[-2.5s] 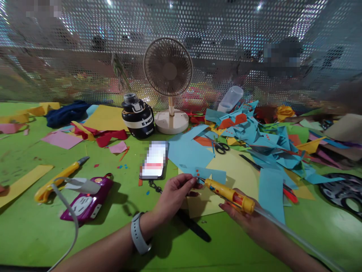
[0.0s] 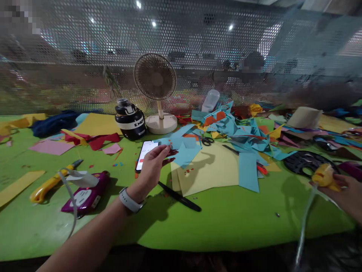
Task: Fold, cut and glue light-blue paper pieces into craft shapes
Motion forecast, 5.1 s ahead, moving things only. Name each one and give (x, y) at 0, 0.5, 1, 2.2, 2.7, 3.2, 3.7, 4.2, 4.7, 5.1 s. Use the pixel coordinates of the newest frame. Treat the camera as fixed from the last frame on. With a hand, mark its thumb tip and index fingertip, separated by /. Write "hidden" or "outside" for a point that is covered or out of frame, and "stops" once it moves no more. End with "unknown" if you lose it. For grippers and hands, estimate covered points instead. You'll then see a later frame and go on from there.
left hand: (172, 147)/(170, 147) (170, 147)/(170, 147) (171, 147)/(169, 148) (177, 152)/(175, 153) (176, 151)/(175, 153) (175, 150)/(173, 152) (174, 149)/(173, 151) (175, 150)/(174, 152) stops

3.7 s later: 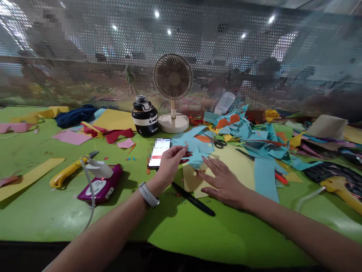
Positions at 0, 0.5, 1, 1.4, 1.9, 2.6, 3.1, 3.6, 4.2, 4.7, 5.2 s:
yellow hot glue gun: (340, 189) (340, 189) (340, 189) (340, 189) (340, 189) (340, 189) (340, 189) (339, 184) (336, 182) (334, 182) (332, 182)
right hand: (202, 192)/(196, 173) (209, 178)/(200, 168) (221, 162)/(209, 160) (205, 185)/(203, 168) (216, 165)/(207, 163) (264, 139)/(258, 138) (344, 149)/(336, 140) (333, 179)/(345, 178) (325, 179)/(335, 180) unknown

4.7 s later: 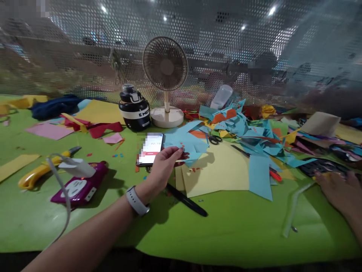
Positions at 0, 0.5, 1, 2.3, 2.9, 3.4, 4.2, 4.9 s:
light-blue paper strip with orange dots: (188, 151) (186, 150) (188, 152) (187, 151) (189, 152) (195, 156) (199, 159) (202, 160)
left hand: (185, 149)/(184, 152) (186, 149)/(184, 152) (187, 150)/(185, 153) (187, 150)/(184, 154) (187, 151)/(186, 154) (197, 160)/(197, 163) (200, 163)/(201, 166) (201, 164)/(202, 167)

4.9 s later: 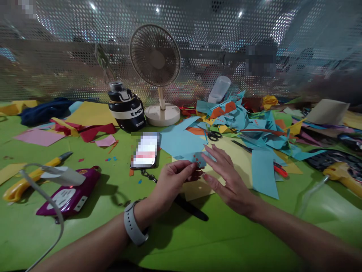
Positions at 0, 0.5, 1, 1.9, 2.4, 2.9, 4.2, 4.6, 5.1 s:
light-blue paper strip with orange dots: (199, 160) (208, 169) (208, 170) (206, 174) (215, 161) (206, 169) (184, 160) (177, 154) (173, 155)
left hand: (198, 165)/(200, 168) (205, 174)/(204, 173) (207, 177)/(205, 177) (208, 177)/(202, 181) (193, 161)/(194, 164) (208, 176)/(203, 178) (199, 165)/(204, 165) (192, 160)/(190, 161) (189, 158)/(187, 160)
right hand: (205, 177)/(200, 155) (213, 162)/(206, 150) (213, 163)/(206, 150) (211, 168)/(203, 152) (220, 155)/(215, 144) (214, 164)/(207, 149) (214, 161)/(208, 147) (254, 142)/(246, 139) (224, 179)/(214, 171)

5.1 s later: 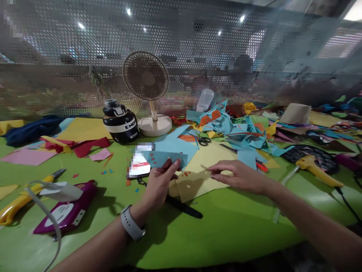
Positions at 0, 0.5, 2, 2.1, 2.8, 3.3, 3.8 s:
yellow hot glue gun: (313, 167) (313, 167) (209, 165) (210, 163) (211, 168) stops
left hand: (181, 161)/(180, 164) (182, 161)/(179, 161) (186, 164)/(183, 165) (187, 166)/(185, 167) stops
right hand: (212, 177)/(204, 172) (317, 166)/(325, 165) (200, 175)/(192, 168) (201, 173)/(192, 169) (201, 176)/(199, 176) (201, 176)/(198, 175) (201, 176)/(197, 172)

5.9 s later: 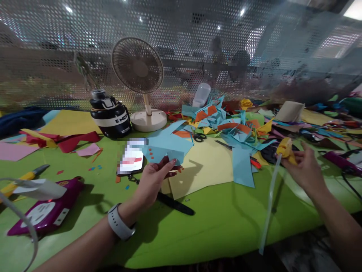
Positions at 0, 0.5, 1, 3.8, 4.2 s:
yellow hot glue gun: (286, 150) (283, 161) (280, 161) stops
light-blue paper strip with orange dots: (163, 156) (164, 155) (164, 155) (156, 149) (153, 149)
light-blue and orange paper craft piece: (234, 132) (234, 132) (227, 117) (223, 120) (223, 120)
left hand: (177, 161)/(175, 162) (179, 161)/(177, 162) (177, 160)/(175, 161) (169, 154)/(166, 156) (168, 152)/(164, 153)
right hand: (278, 155)/(301, 142) (280, 154)/(285, 149) (247, 108)/(244, 106) unknown

